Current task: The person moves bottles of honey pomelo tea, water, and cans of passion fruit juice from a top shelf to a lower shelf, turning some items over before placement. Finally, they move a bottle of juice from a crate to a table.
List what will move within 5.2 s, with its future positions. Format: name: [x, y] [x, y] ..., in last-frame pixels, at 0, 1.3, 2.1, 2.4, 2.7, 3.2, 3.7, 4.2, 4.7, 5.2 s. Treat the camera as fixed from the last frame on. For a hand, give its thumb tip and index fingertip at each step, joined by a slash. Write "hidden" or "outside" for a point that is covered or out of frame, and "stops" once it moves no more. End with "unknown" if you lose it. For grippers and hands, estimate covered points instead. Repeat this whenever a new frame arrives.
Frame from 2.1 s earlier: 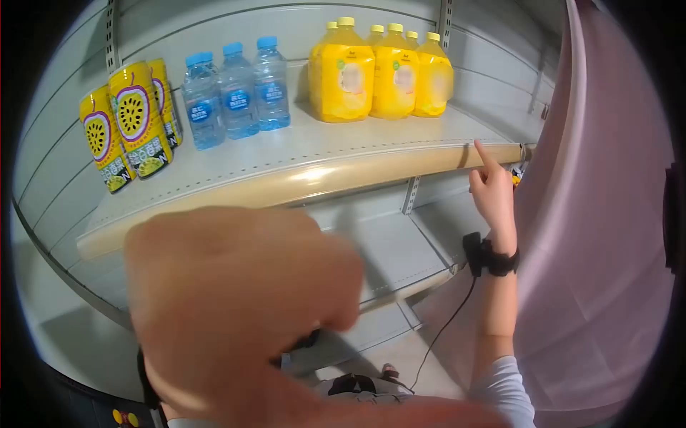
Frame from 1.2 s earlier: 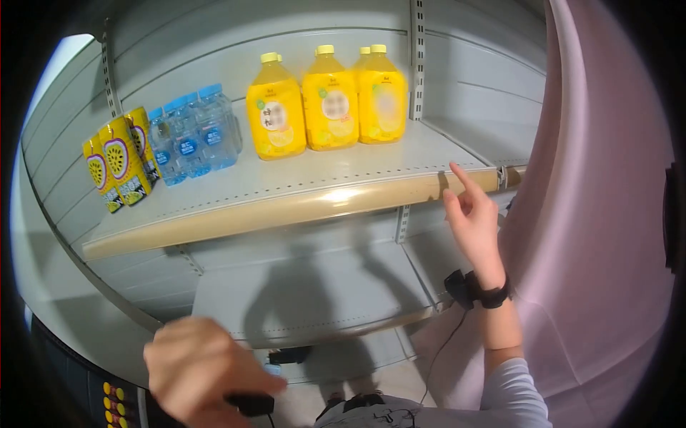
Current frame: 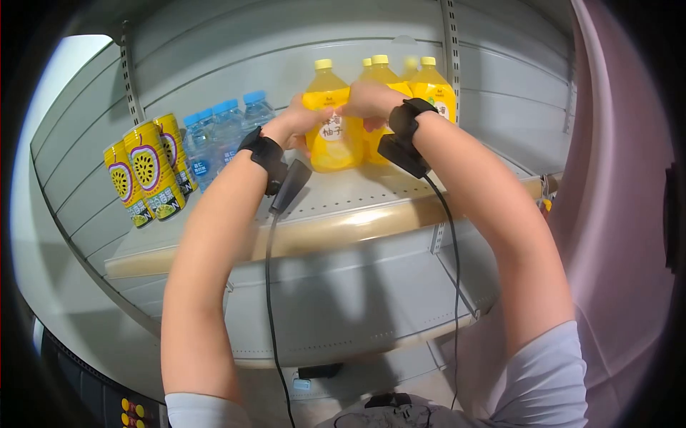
yellow honey pomelo tea bottle: [330, 121] [372, 346] [441, 279] [441, 281] [438, 275] stops
left hand: [337, 109]/[331, 103] [373, 372]/[338, 354] [444, 286]/[430, 268] [445, 287]/[435, 272] [441, 280]/[430, 264] [437, 280]/[425, 262] [403, 316]/[402, 312] [473, 264]/[481, 256] [593, 338]/[570, 278] [471, 116]/[469, 101]
right hand: [335, 108]/[356, 112] [441, 370]/[474, 314] [453, 283]/[458, 265] [454, 283]/[457, 268] [450, 278]/[452, 263] [449, 276]/[453, 261] [430, 334]/[430, 331] [443, 326]/[436, 298] [449, 372]/[423, 351] [476, 156]/[469, 151]

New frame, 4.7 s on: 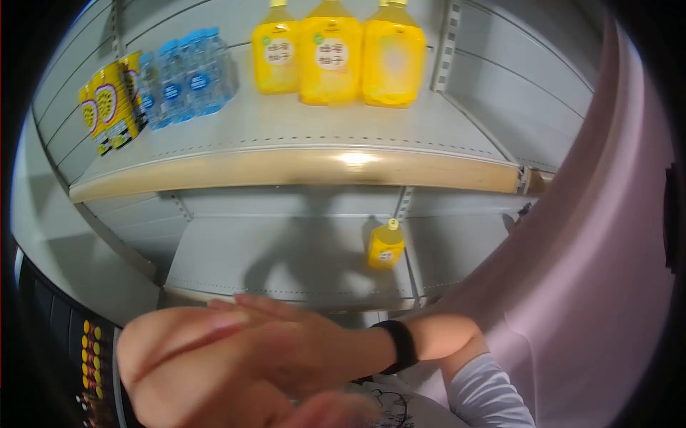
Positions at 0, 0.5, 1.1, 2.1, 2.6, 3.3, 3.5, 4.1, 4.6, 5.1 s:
yellow honey pomelo tea bottle: [329, 56] [329, 56] [334, 57] [277, 5] [312, 320] [389, 272] [391, 268] [389, 259] stops
left hand: outside/[265, 414] [280, 25]/[291, 5] [328, 20]/[305, 28] [246, 70]/outside [305, 357]/[289, 350] [382, 283]/[374, 261] [384, 279]/[377, 258] [382, 270]/[374, 251] [381, 270]/[372, 251] [368, 281]/[374, 260]
right hand: [255, 372]/[222, 334] [345, 96]/[346, 90] [329, 49]/[357, 52] [361, 86]/outside [366, 345]/[383, 333] [398, 286]/[416, 264] [398, 280]/[413, 260] [396, 272]/[408, 253] [395, 270]/[407, 250] [405, 262]/[416, 255]

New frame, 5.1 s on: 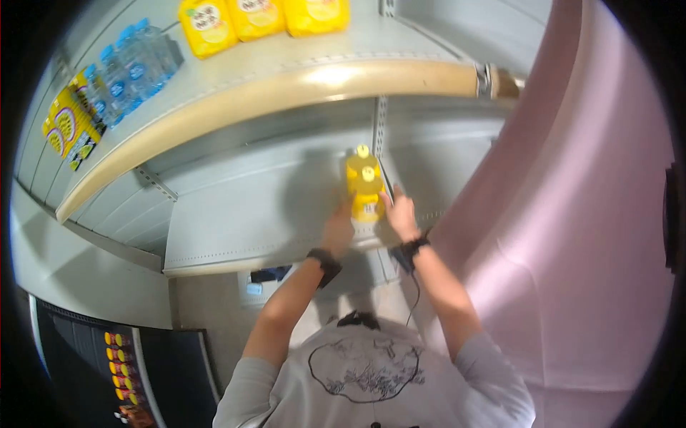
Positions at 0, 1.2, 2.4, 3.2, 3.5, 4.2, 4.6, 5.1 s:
yellow honey pomelo tea bottle: [316, 13] [316, 13] outside [310, 251] [310, 207] [319, 194] [321, 183] [325, 175]
left hand: [348, 219]/[350, 196] outside unknown
right hand: [382, 194]/[394, 185] outside unknown

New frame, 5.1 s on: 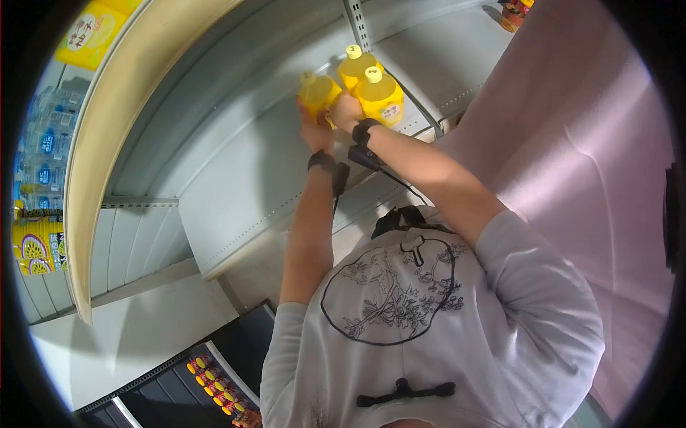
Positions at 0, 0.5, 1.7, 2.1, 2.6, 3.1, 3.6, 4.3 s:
right hand: [325, 113]/[337, 102] [320, 106]/[336, 91] [265, 423]/outside outside unknown

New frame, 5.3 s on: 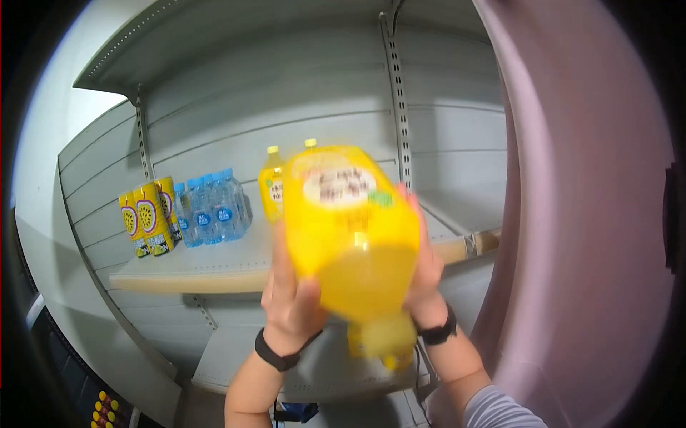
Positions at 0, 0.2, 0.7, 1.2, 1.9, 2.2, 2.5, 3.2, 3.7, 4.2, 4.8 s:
yellow honey pomelo tea bottle: [352, 235] [342, 327] [352, 360] [362, 355] [362, 348] stops
left hand: [323, 277]/[312, 256] [327, 370]/[306, 348] [342, 374]/[333, 353] [353, 368]/[345, 351] [357, 360]/[349, 343] [357, 359]/[347, 342] [358, 361]/[348, 345] [292, 211]/[303, 205] [276, 153]/[279, 153] [308, 172]/[305, 158] [308, 172]/[303, 173]
right hand: [372, 246]/[406, 192] [360, 336]/[374, 291] [361, 376]/[374, 349] [366, 370]/[376, 352] [367, 359]/[380, 341] [367, 359]/[382, 341] [374, 370]/[377, 365] [306, 252]/[306, 256] [321, 158]/[329, 162] [322, 166]/[337, 165] [316, 187]/[326, 178]

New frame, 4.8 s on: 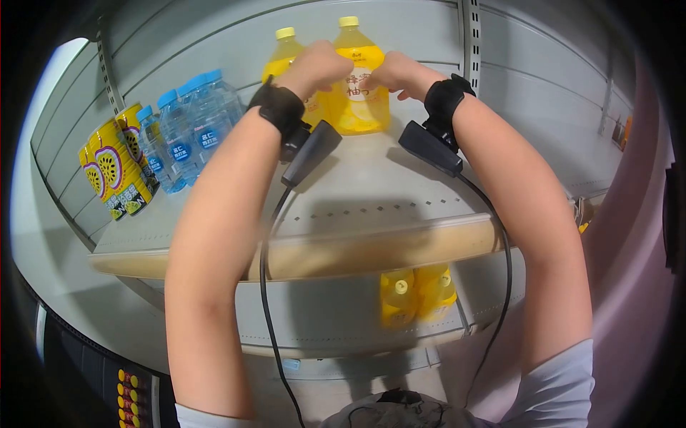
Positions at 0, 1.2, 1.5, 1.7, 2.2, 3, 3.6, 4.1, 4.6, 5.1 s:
yellow honey pomelo tea bottle: [356, 81] [374, 40] outside outside outside [347, 322] [356, 285] stops
left hand: [348, 63]/[337, 65] [366, 36]/outside unknown
right hand: [359, 86]/[371, 75] [374, 45]/[392, 24] outside unknown

